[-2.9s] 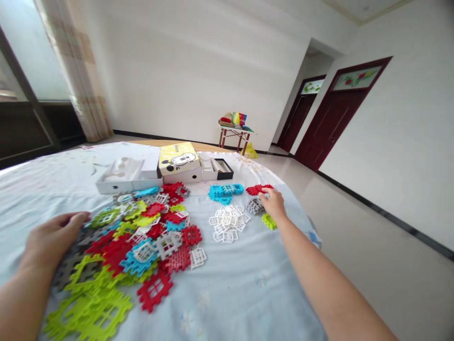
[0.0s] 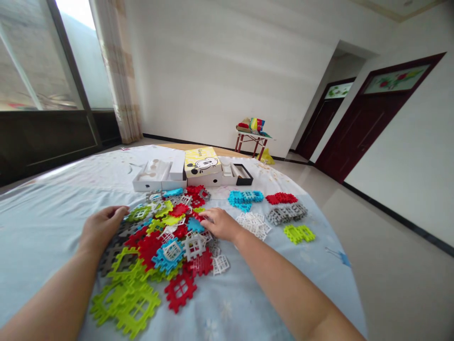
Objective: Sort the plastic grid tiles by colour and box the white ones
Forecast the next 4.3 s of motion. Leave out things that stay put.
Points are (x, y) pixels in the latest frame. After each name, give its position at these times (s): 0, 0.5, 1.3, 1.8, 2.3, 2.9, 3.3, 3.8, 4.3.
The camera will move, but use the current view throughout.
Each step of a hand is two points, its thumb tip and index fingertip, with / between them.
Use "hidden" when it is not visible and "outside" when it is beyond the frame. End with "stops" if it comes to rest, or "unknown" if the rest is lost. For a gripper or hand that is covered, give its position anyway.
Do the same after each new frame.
solid red tile: (198, 218) (216, 217) (222, 224) (273, 195) hidden hidden hidden hidden hidden
small white lattice tile: (214, 216) (214, 216) (214, 216) (214, 216) (214, 216) (214, 221) (245, 217) hidden hidden
right hand: (202, 222)/(197, 216) (224, 214)/(216, 212) (225, 233)/(223, 217) (273, 195)/(277, 193) (258, 199)/(256, 195) (213, 223)/(208, 215) (242, 215)/(237, 212) (229, 233)/(220, 230) (222, 280)/(216, 255)

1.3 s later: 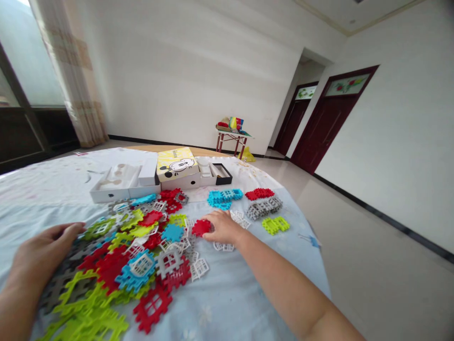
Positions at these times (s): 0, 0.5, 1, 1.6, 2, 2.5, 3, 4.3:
solid red tile: (201, 227) (252, 193) hidden hidden hidden hidden hidden hidden
small white lattice tile: (189, 224) (189, 224) (189, 224) (190, 225) (222, 216) hidden hidden hidden
right hand: (204, 237)/(202, 220) (251, 192)/(256, 190) (236, 198)/(235, 194) (191, 229)/(186, 221) (221, 216)/(216, 213) (208, 236)/(199, 234) (201, 287)/(194, 262) (243, 226)/(238, 224)

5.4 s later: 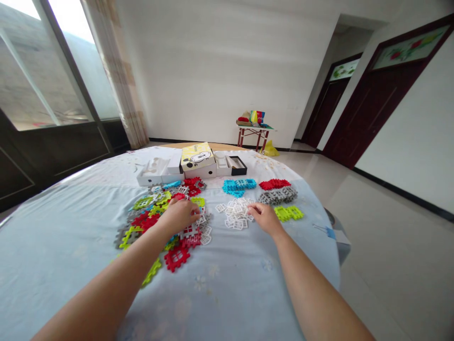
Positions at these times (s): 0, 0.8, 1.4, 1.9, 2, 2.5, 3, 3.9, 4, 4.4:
small white lattice tile: (194, 210) (184, 203) (213, 193) hidden hidden hidden hidden hidden hidden hidden
small white lattice tile: hidden hidden hidden (189, 224) (190, 222) (207, 213) hidden hidden hidden hidden
grey toothed tile: hidden hidden hidden hidden hidden hidden (207, 218) (203, 206) (209, 209) (222, 209)
left hand: (200, 215)/(199, 216) (188, 212)/(184, 213) (217, 198)/(213, 193) (187, 228)/(186, 228) (188, 227)/(185, 229) (210, 210)/(207, 211) (208, 223)/(204, 222) (198, 213)/(199, 213) (203, 212)/(204, 212) (215, 213)/(214, 211)
right hand: (251, 209)/(247, 208) (249, 211)/(247, 210) (250, 210)/(247, 209) (248, 212)/(246, 211) (248, 213)/(246, 211) (250, 211)/(247, 210) (250, 210)/(247, 209) (248, 210)/(245, 209) (244, 211)/(242, 207) (221, 225)/(224, 207)

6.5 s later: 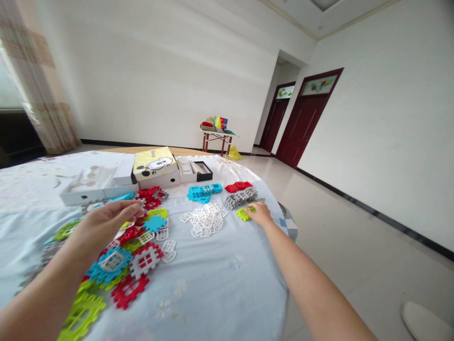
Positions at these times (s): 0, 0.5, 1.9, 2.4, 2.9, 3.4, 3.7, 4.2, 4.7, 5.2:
grey square window tile: (146, 260) (146, 260) (154, 256) (232, 201) (239, 195) hidden hidden hidden hidden hidden
green square window tile: (82, 315) (82, 315) (82, 315) (82, 315) (82, 315) (82, 315) (82, 315) (89, 303) (155, 242) (173, 245)
blue tile with white window: (111, 265) (111, 265) (111, 265) (111, 265) (111, 265) (111, 265) (111, 265) (111, 265) (140, 235) (162, 234)
left hand: (144, 206)/(143, 208) (137, 205)/(137, 206) (39, 239)/(42, 233) unknown
right hand: (246, 210)/(248, 208) (240, 218)/(242, 213) (152, 275)/(153, 241) (231, 201)/(233, 191) (237, 195)/(236, 188) (179, 232)/(175, 225) (125, 291)/(118, 281) (89, 330)/(101, 307) (157, 230)/(154, 235) (167, 256)/(164, 231)

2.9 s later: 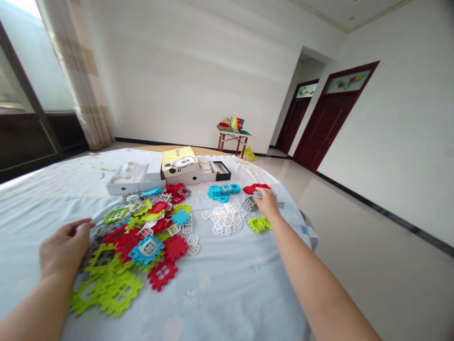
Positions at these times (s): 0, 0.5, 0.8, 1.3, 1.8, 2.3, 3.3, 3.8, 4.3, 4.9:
green square window tile: (120, 293) (120, 293) (120, 293) (130, 280) (182, 234) (196, 239) (270, 220) (267, 220) hidden hidden
blue tile with white window: (147, 250) (147, 250) (147, 250) (147, 250) (174, 226) (193, 224) stops
left hand: (90, 226)/(92, 224) (92, 228)/(95, 223) (99, 225)/(101, 221) (106, 224)/(110, 220) (132, 217)/(130, 211) (125, 212)/(127, 208) (97, 224)/(101, 218) (100, 227)/(105, 222) (97, 229)/(104, 223) (95, 231)/(103, 225)
right hand: (256, 196)/(255, 189) (204, 227)/(199, 221) (161, 274)/(156, 264) (134, 301)/(141, 284) (186, 223)/(182, 227) (193, 248)/(190, 225) (268, 221)/(273, 215) (267, 222)/(268, 213) (226, 225)/(224, 215) (130, 302)/(131, 283)

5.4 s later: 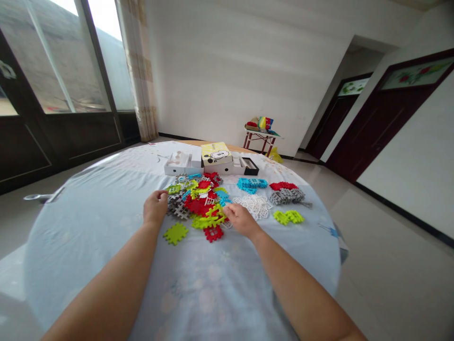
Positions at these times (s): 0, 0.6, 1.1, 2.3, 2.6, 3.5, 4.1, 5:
green ring tile: (215, 213) (230, 221) (267, 208) hidden hidden hidden hidden hidden
green ring tile: hidden (217, 224) (217, 224) (217, 224) (217, 224) (241, 221) (280, 209) hidden
right hand: (224, 209)/(224, 218) (230, 228)/(235, 213) (269, 217)/(270, 204) (255, 219)/(252, 207) (230, 229)/(227, 221) (244, 224)/(245, 213) (278, 210)/(282, 201) (257, 210)/(255, 204)

